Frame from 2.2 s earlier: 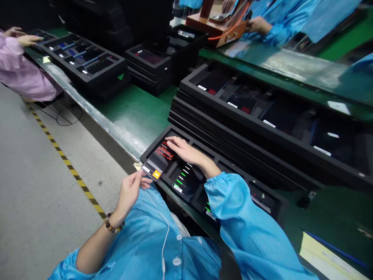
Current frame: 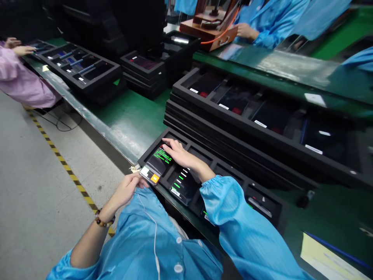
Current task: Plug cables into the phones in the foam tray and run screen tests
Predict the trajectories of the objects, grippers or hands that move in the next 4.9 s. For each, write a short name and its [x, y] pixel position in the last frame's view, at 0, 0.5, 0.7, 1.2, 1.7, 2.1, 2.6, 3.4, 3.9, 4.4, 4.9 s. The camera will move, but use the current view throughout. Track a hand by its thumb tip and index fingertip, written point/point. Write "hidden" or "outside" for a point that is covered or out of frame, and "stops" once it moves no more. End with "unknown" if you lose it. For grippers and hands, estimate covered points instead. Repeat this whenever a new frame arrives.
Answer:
left hand: [142, 177]/[147, 186] [140, 171]/[145, 179] [143, 168]/[144, 178] [145, 166]/[144, 177] [148, 166]/[143, 176] [151, 166]/[144, 176] [143, 156]/[143, 156] [158, 154]/[156, 148] [152, 158]/[156, 154] [142, 158]/[142, 159] [146, 177]/[143, 186]
right hand: [161, 145]/[161, 140] [163, 143]/[161, 140] [164, 142]/[161, 141] [163, 143]/[161, 140] [162, 143]/[160, 140] [162, 143]/[160, 140] [261, 211]/[252, 197] [236, 225]/[234, 200] [206, 198]/[198, 181] [211, 193]/[206, 176] [166, 156]/[167, 146]

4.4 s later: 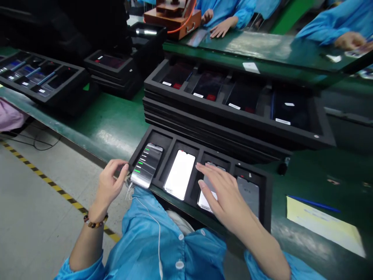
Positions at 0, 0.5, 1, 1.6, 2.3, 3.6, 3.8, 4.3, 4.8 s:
white earphone cable: [159, 224] [153, 227] [151, 226] [151, 226] [150, 227] stops
left hand: [127, 166]/[129, 166] [135, 184]/[135, 193] [136, 184]/[137, 193] [136, 184]/[136, 192] [136, 185]/[136, 194] [135, 184]/[137, 193] stops
right hand: [200, 185]/[193, 169] [153, 157]/[152, 146] [147, 165]/[147, 147] [150, 168]/[146, 143] [152, 170]/[147, 143] [149, 168]/[147, 145] stops

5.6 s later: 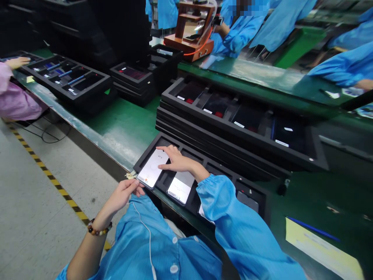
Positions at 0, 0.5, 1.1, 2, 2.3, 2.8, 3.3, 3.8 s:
white earphone cable: [149, 231] [149, 231] [151, 232] [151, 233] [153, 232] [161, 239] [175, 240] [177, 238]
left hand: [143, 181]/[141, 191] [143, 181]/[141, 192] [146, 183]/[146, 192] [144, 179]/[141, 192] [151, 188]/[148, 202] [173, 197]/[174, 203] [181, 201]/[173, 201] [176, 198]/[173, 204]
right hand: [158, 168]/[155, 149] [156, 168]/[155, 149] [152, 167]/[155, 149] [162, 161]/[164, 146] [187, 164]/[185, 157] [185, 165]/[184, 158] [184, 166]/[188, 158] [192, 165]/[188, 157]

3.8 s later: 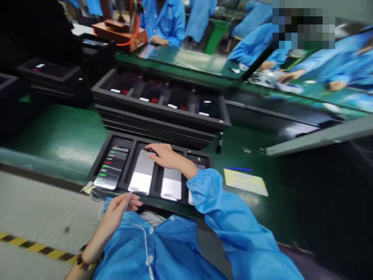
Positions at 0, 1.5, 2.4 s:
white earphone cable: [143, 229] [135, 230] [135, 231]
right hand: [147, 155]/[143, 149] [143, 170]/[141, 152] [143, 167]/[140, 152]

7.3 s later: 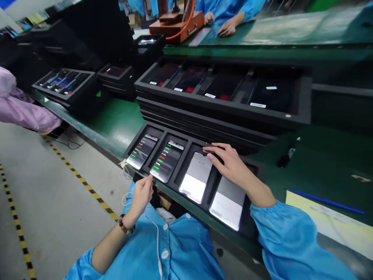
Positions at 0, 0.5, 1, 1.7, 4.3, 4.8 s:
white earphone cable: [157, 227] [171, 238] [172, 236] [177, 235] [159, 201] [159, 201]
left hand: [155, 175]/[150, 189] [189, 200]/[187, 203] [188, 194]/[188, 204] [189, 197]/[188, 206] [63, 91]/[69, 95] [76, 99]/[81, 98]

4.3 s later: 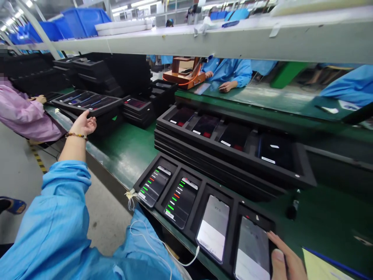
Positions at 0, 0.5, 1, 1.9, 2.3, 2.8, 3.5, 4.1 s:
black foam tray of dark-screen phones: [87, 102] [87, 106] [100, 129] [106, 177] [105, 166] [126, 144] stops
stack of black foam trays with phones: [224, 148] [224, 148] [224, 148] [224, 148] [224, 148] [224, 148] [214, 140] [237, 146]
left hand: [87, 110]/[91, 115] [97, 120]/[102, 119] [91, 138]/[101, 136] [104, 193]/[105, 184] [120, 166]/[120, 163] [134, 160]/[135, 159] [158, 124]/[165, 127] [171, 127]/[177, 130]

